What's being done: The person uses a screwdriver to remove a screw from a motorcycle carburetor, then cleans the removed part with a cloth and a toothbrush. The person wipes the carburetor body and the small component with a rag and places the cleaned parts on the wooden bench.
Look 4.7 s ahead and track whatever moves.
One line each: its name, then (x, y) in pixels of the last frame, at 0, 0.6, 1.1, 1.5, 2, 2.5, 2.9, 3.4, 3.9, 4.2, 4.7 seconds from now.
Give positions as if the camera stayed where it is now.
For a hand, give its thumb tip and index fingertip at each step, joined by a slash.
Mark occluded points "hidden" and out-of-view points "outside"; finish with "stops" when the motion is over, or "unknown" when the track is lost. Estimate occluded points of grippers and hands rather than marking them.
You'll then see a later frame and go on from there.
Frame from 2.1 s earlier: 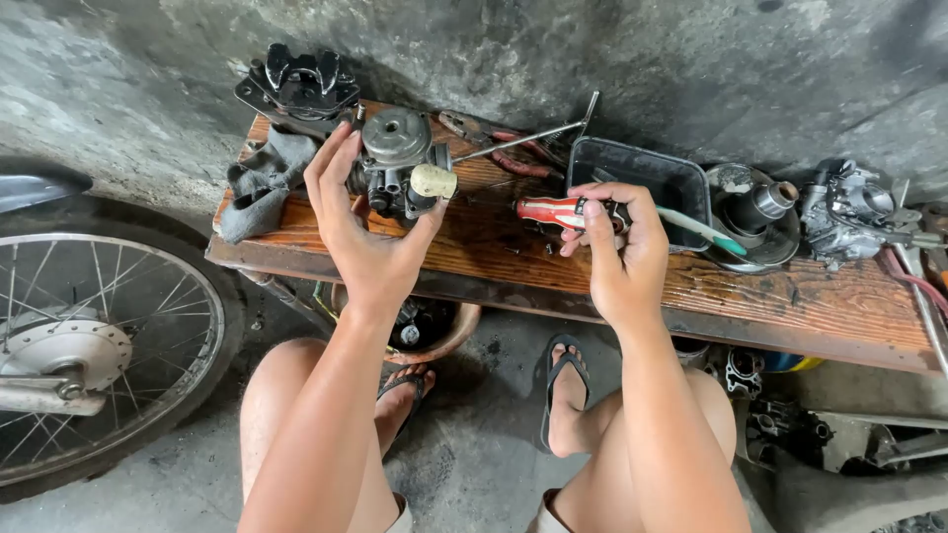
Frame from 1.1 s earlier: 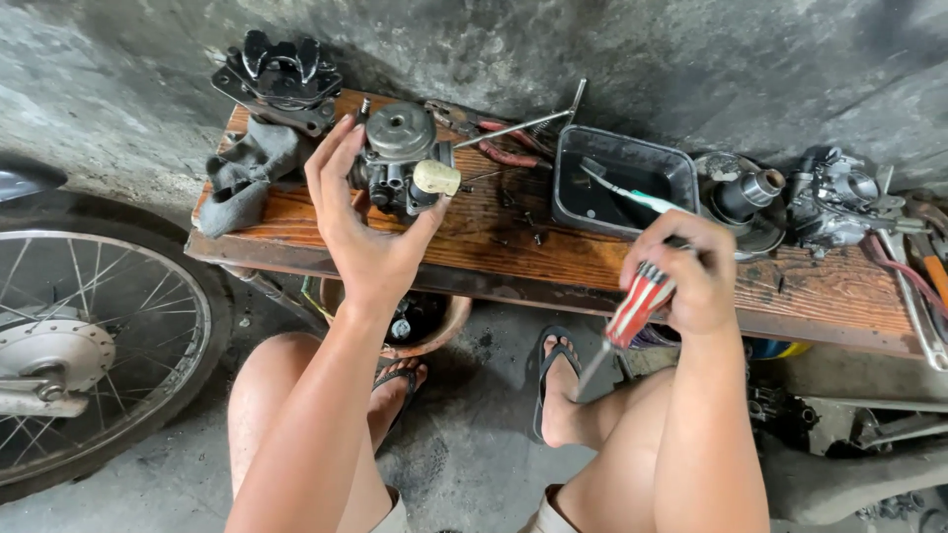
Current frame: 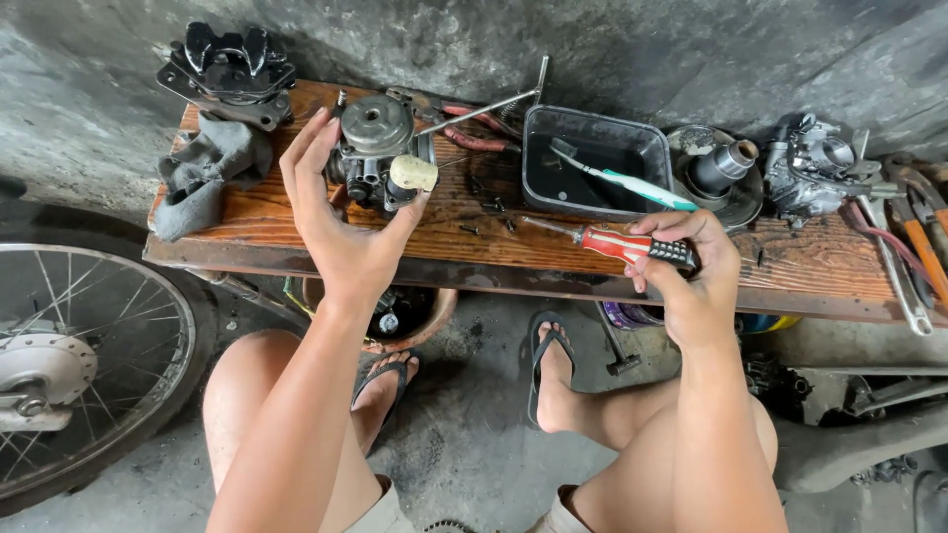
metal carburetor with cream cap: (379, 152) (382, 152) (383, 154) (384, 153) (387, 154) (386, 154) (387, 154) (387, 155) (406, 161) (432, 165) (439, 165)
screwdriver with stars-and-stripes handle: (610, 243) (593, 248) (583, 241) (594, 240) (594, 238) (606, 231) (601, 230) (601, 229) (605, 226) (607, 226) (574, 228)
left hand: (425, 180)/(340, 122) (426, 184)/(344, 124) (427, 184)/(346, 123) (428, 183)/(348, 122) (428, 184)/(348, 122) (426, 186)/(348, 123) (427, 185)/(347, 122) (427, 186)/(350, 123) (441, 191)/(370, 129) (459, 193)/(401, 130) (453, 199)/(411, 130)
right hand: (638, 256)/(663, 241) (620, 261)/(640, 245) (614, 249)/(632, 238) (625, 249)/(643, 237) (623, 251)/(639, 238) (641, 240)/(659, 231) (635, 237)/(654, 229) (635, 237)/(651, 228) (648, 231)/(660, 219) (653, 234)/(663, 218) (622, 235)/(632, 215)

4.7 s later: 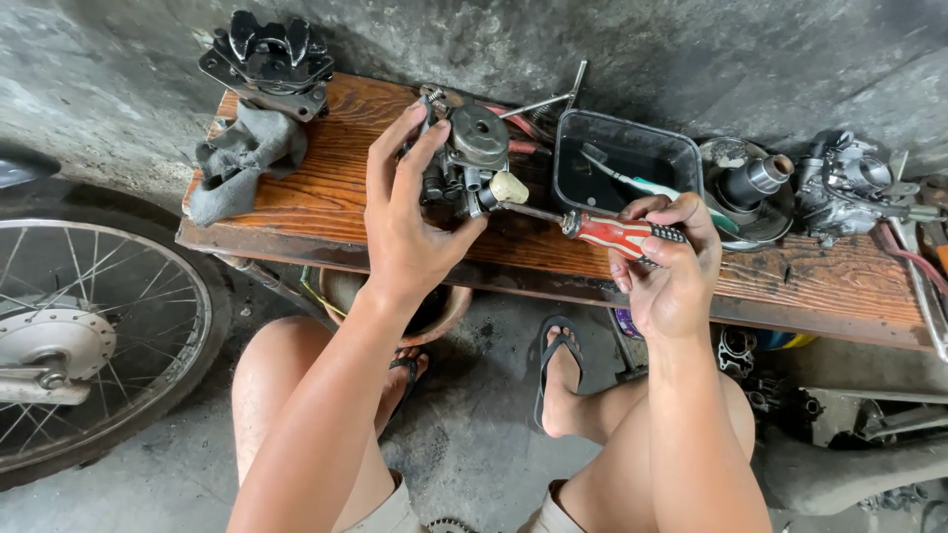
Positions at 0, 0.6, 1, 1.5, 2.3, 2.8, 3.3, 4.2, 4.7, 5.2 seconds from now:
metal carburetor with cream cap: (470, 160) (470, 162) (471, 162) (469, 162) (445, 155) (447, 155) (449, 144) (437, 145) stops
screwdriver with stars-and-stripes handle: (601, 231) (596, 232) (597, 233) (587, 231) (563, 232) (564, 230) (641, 203) (624, 250) (620, 248) (618, 245)
left hand: (480, 195)/(446, 123) (478, 201)/(447, 126) (478, 201)/(446, 126) (475, 200)/(445, 125) (469, 190)/(411, 126) (467, 188)/(414, 128) (479, 176)/(411, 108) (476, 177)/(398, 117) stops
right hand: (651, 241)/(662, 221) (643, 244)/(654, 224) (645, 244)/(658, 224) (636, 243)/(647, 223) (611, 243)/(621, 223) (612, 242)/(620, 223) (696, 227)/(709, 213) (671, 247)/(684, 235) (666, 247)/(677, 236) (662, 244)/(677, 234)

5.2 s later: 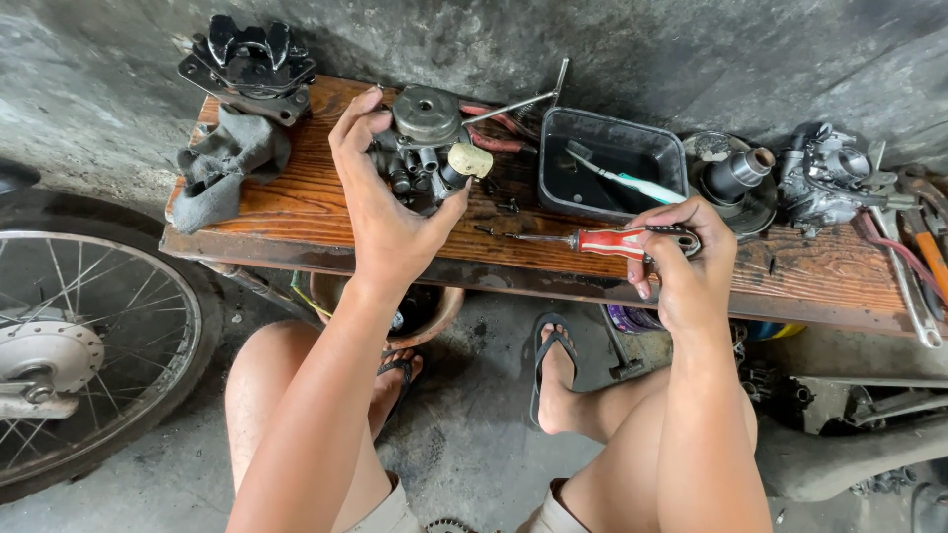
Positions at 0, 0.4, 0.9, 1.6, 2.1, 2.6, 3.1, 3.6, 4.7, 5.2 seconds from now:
metal carburetor with cream cap: (425, 147) (427, 147) (448, 152) (450, 152) (439, 150) (438, 151) (438, 152) (432, 149) (442, 154) (460, 161)
screwdriver with stars-and-stripes handle: (604, 241) (606, 240) (629, 229) (585, 208) (576, 205) (570, 204) (568, 205) (567, 207) (598, 192) (609, 203)
left hand: (463, 178)/(387, 119) (465, 180)/(388, 120) (477, 190)/(419, 121) (470, 193)/(423, 122) (465, 192)/(408, 121) (466, 190)/(406, 123) (469, 193)/(406, 124) (474, 187)/(400, 119) (479, 193)/(417, 124) (498, 198)/(442, 132)
right hand: (648, 238)/(662, 229) (651, 237)/(662, 226) (681, 230)/(690, 222) (643, 211)/(648, 199) (633, 209)/(637, 197) (630, 210)/(632, 196) (623, 210)/(630, 200) (621, 217)/(633, 206) (659, 197)/(679, 175) (677, 201)/(693, 179)

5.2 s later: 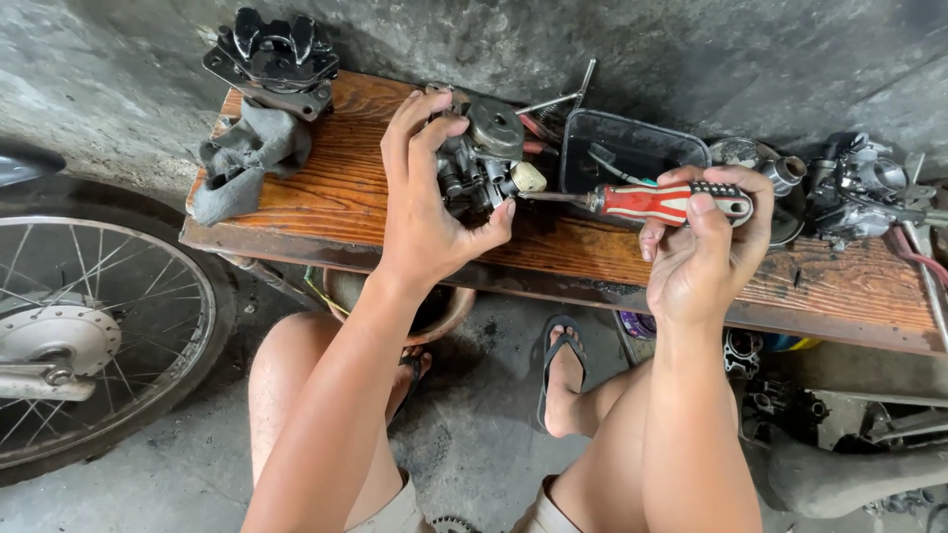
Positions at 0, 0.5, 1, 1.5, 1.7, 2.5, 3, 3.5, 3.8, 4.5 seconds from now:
screwdriver with stars-and-stripes handle: (631, 203) (630, 181) (634, 146) (630, 139) (631, 144) (635, 142) (630, 144) stops
right hand: (703, 203)/(721, 180) (704, 166)/(726, 141) (701, 119)/(719, 83) (688, 104)/(722, 60) (680, 107)/(722, 70) (707, 94)/(734, 74) (698, 97)/(724, 75) (693, 96)/(718, 69) (730, 112)/(714, 54) (754, 99)/(723, 73)

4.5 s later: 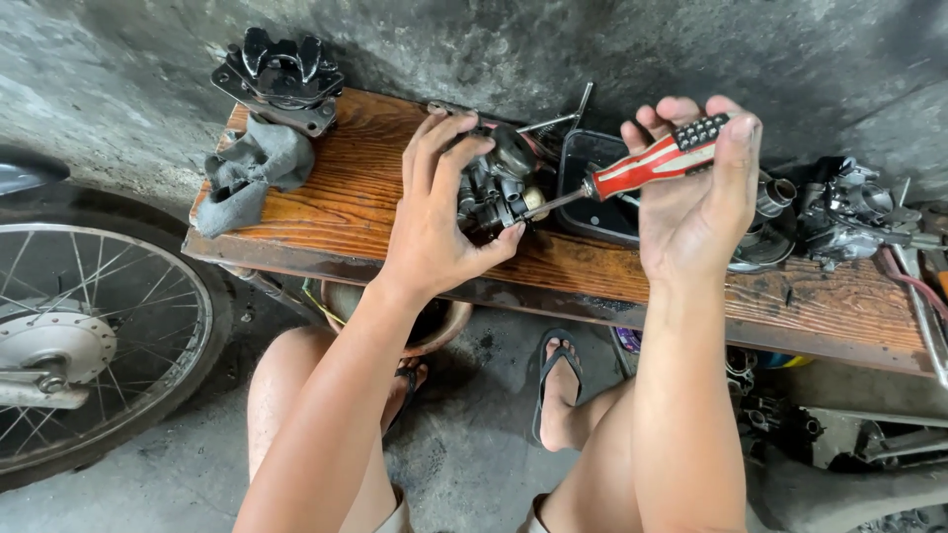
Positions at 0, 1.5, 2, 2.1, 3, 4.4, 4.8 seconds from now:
screwdriver with stars-and-stripes handle: (628, 173) (624, 218) (618, 217) (627, 214) stops
left hand: (520, 221)/(488, 147) (523, 220)/(516, 196) (520, 216)/(514, 194) (522, 219)/(515, 200) stops
right hand: (747, 131)/(717, 105) (695, 195)/(672, 216) (680, 218)/(662, 209) (682, 216)/(686, 178) (687, 217)/(718, 152) (734, 187)/(673, 209) (719, 194)/(688, 171)

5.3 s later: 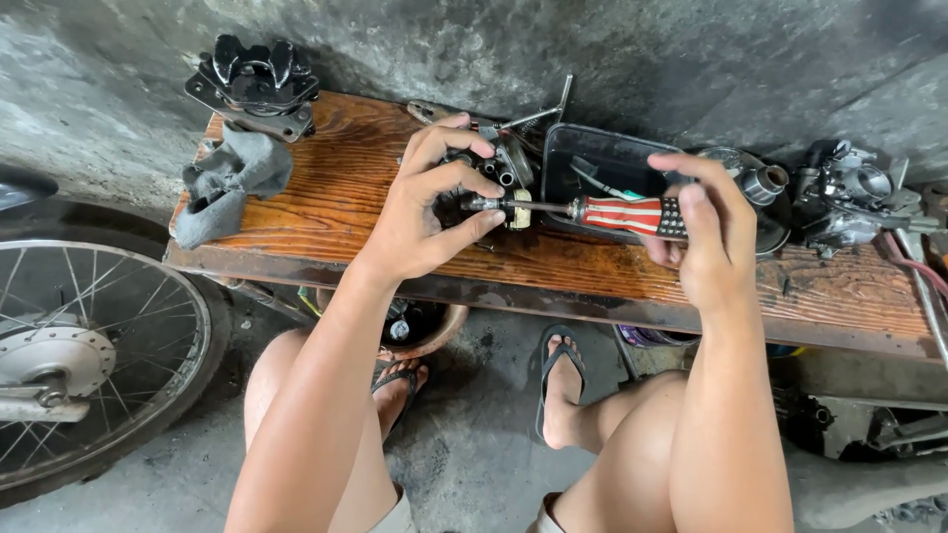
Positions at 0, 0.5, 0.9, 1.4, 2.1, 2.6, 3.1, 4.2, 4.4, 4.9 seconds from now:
right hand: (692, 187)/(652, 162) (712, 180)/(662, 162) (704, 184)/(683, 147) (695, 193)/(687, 144) (718, 182)/(672, 146) (700, 198)/(706, 126) (683, 193)/(680, 145) (685, 198)/(659, 158) (679, 191)/(675, 148) (675, 189)/(654, 170)

